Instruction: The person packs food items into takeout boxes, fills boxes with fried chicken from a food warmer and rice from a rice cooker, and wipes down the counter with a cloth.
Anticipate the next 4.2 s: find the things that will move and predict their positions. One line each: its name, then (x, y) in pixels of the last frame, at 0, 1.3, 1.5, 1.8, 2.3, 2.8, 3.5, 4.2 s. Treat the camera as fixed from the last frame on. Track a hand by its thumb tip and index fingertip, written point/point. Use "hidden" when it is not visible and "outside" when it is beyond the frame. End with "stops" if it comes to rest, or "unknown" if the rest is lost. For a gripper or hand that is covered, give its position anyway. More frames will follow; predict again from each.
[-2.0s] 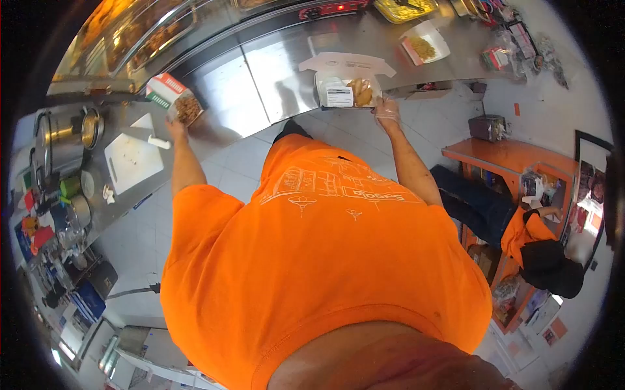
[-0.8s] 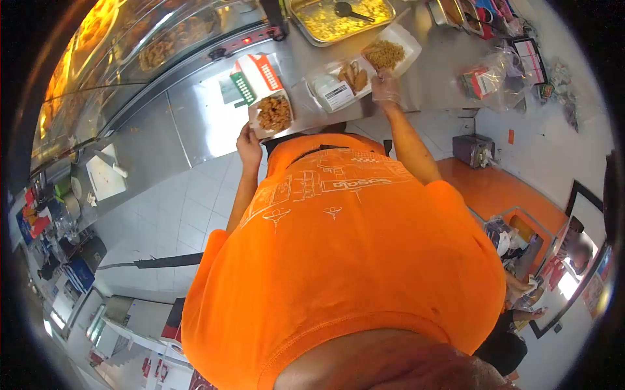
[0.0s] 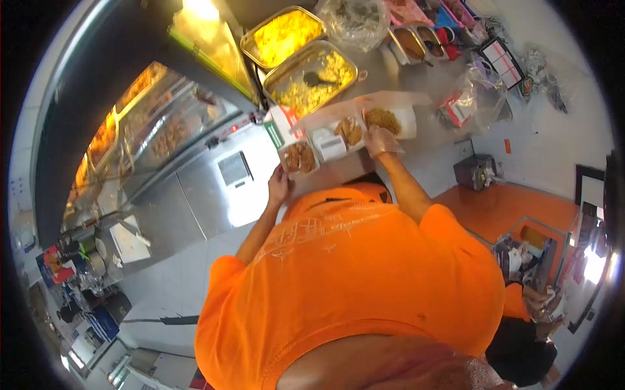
left hand: (285, 171)/(282, 162) (331, 218)/(316, 227) (323, 196)/(309, 199) (317, 174)/(311, 170) (321, 158)/(320, 141) (319, 149)/(318, 137) (327, 148)/(326, 143) (278, 192)/(281, 189)
right hand: (366, 133)/(373, 136) outside (454, 23)/(448, 16) (387, 122)/(385, 119) (359, 162)/(358, 151) (375, 175)/(376, 165) (319, 104)/(326, 96) (358, 19)/(361, 18)

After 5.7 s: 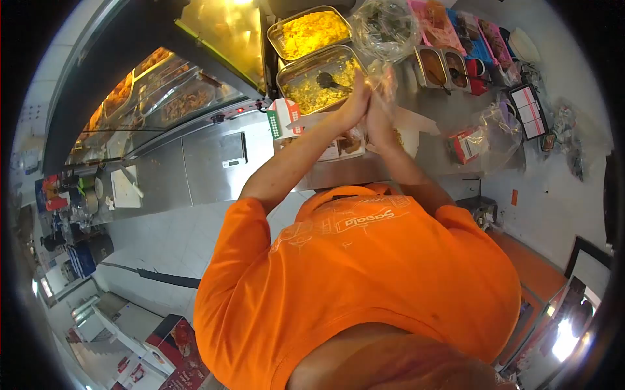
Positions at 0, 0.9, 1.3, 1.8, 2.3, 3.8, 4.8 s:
orange Mang Katsu takeout box: (342, 144) (333, 140) (334, 129) (357, 119) (344, 138) stops
white and orange 'joy in every bite' noodle box: (406, 135) (405, 138) (402, 117) (402, 117) (402, 117) (416, 126) (412, 135)
pen: hidden hidden hidden hidden (489, 74) (437, 123) (432, 136)
left hand: (359, 68)/(387, 82) (395, 150)/(390, 122) (392, 123)/(398, 114) (365, 88)/(360, 78) (350, 159)/(348, 159) (400, 121)/(394, 120) (394, 133)/(391, 126)
right hand: (364, 90)/(373, 75) (414, 89)/(415, 90) (492, 76)/(494, 76) (493, 81)/(494, 83) (474, 57)/(470, 55) (440, 125)/(435, 126) (434, 136)/(431, 137)

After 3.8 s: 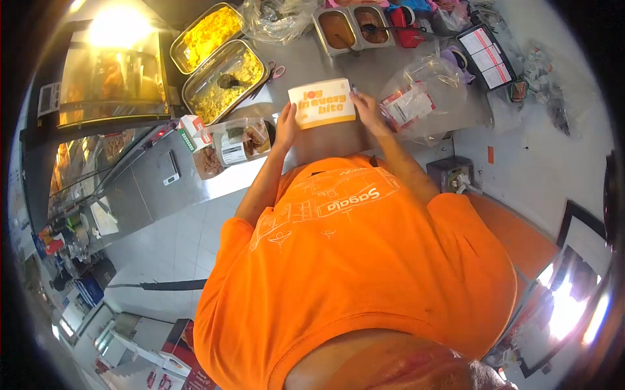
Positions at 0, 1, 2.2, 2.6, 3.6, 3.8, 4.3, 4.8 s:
white and orange 'joy in every bite' noodle box: (322, 103) (325, 112) (330, 139) (331, 140) (321, 135) (321, 135) (325, 137) (332, 120)
pen: (355, 92) (357, 107) hidden hidden (343, 193) (338, 193) (364, 146) (346, 80)
left hand: (294, 105)/(294, 103) (300, 117)/(300, 109) (317, 154)/(337, 148) (317, 157)/(336, 150) (255, 187)/(252, 180) (259, 189)/(258, 183) (319, 175)/(327, 153) (344, 140)/(342, 116)
right hand: (351, 94)/(350, 96) (351, 107)/(350, 109) (351, 156)/(346, 146) (347, 164)/(345, 153) (345, 178)/(344, 175) (337, 177)/(337, 173) (365, 147)/(367, 147) (481, 91)/(480, 89)

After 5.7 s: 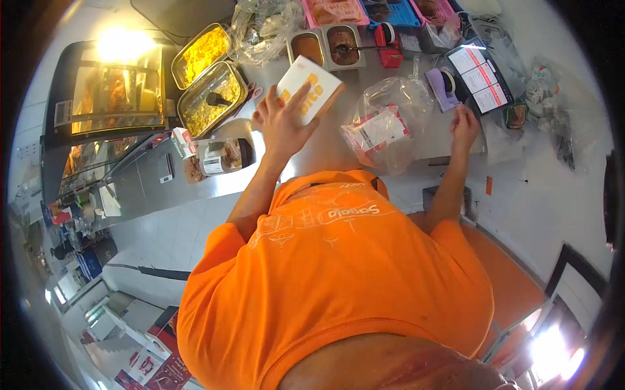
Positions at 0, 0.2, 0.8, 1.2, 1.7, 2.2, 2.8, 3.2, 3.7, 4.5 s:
white and orange 'joy in every bite' noodle box: (308, 90) (326, 83) (407, 137) (403, 139) (386, 128) (378, 121) (415, 116) (409, 113) stops
paper order slip: (212, 165) (212, 165) (212, 165) (212, 165) (212, 165) (212, 165) (212, 165) (212, 163) (220, 159) (282, 141)
pen: (299, 101) (299, 101) (299, 101) (299, 101) (299, 101) (299, 101) (299, 101) (299, 101) (291, 112) (292, 160)
clear plastic bag with a red and white package: (384, 127) (384, 127) (385, 126) (392, 127) (373, 128) (382, 135) (426, 114) (419, 111) stops
left hand: (316, 121)/(310, 87) (326, 117)/(330, 84) (369, 138)/(375, 112) (352, 164)/(358, 157) (342, 154)/(336, 147) (363, 190)/(365, 180) (411, 122)/(413, 103) (227, 160)/(214, 158) (211, 172)/(195, 159) (274, 152)/(271, 140)
right hand: (456, 109)/(453, 109) (340, 120)/(341, 117) (418, 152)/(406, 137) (424, 146)/(414, 138) (404, 135)/(405, 127) (399, 132)/(418, 117) (475, 99)/(478, 102) (314, 120)/(319, 112) (289, 114)/(298, 118) (293, 151)/(290, 152)

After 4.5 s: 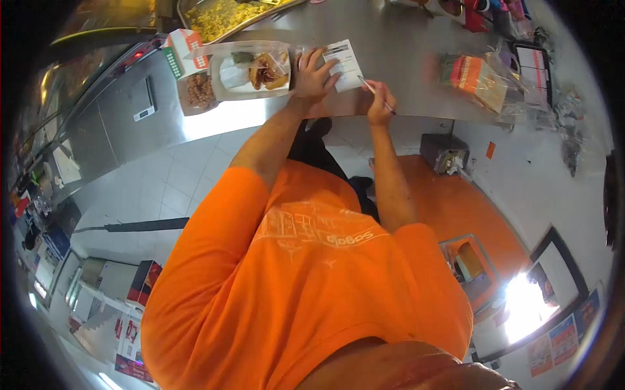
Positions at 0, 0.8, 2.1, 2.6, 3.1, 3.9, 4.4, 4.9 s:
orange Mang Katsu takeout box: (251, 73) (251, 73) (251, 73) (239, 73) (295, 93) (299, 101) (293, 108) (290, 114)
paper order slip: (342, 64) (345, 60) (349, 46) (359, 39) stops
pen: (376, 95) (372, 84) (367, 70) (369, 43) stops
left hand: (338, 77)/(337, 61) (344, 79)/(343, 58) (345, 79)/(342, 54) (281, 143)/(277, 135) (274, 85)/(257, 70) (257, 84)/(266, 81) (258, 77)/(260, 72) (260, 89)/(270, 88)
right hand: (378, 84)/(368, 83) (365, 69)/(358, 71) (368, 64)/(354, 47) (273, 89)/(251, 61) (317, 101)/(327, 75) (343, 80)/(341, 73) (346, 79)/(344, 73) (346, 83)/(343, 79)

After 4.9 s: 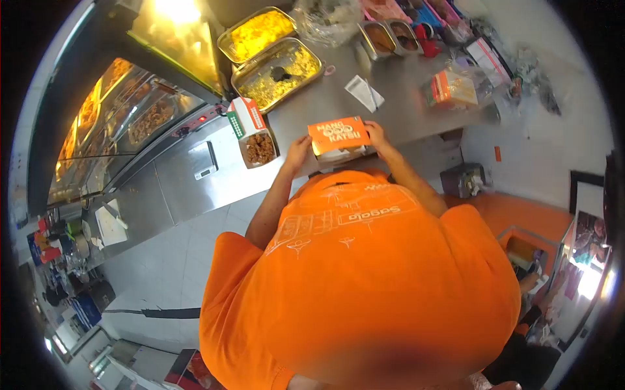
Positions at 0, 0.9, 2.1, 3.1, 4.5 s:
orange Mang Katsu takeout box: (339, 137) (311, 171) (392, 174) (327, 190) (347, 135)
left hand: (310, 136)/(315, 137) (316, 135)/(314, 136) (451, 188)/(460, 179) (423, 244)/(411, 220) (336, 161)/(347, 128)
right hand: (366, 124)/(363, 124) (355, 125)/(352, 127) (361, 132)/(362, 129) (393, 145)/(394, 141) (368, 145)/(357, 126)

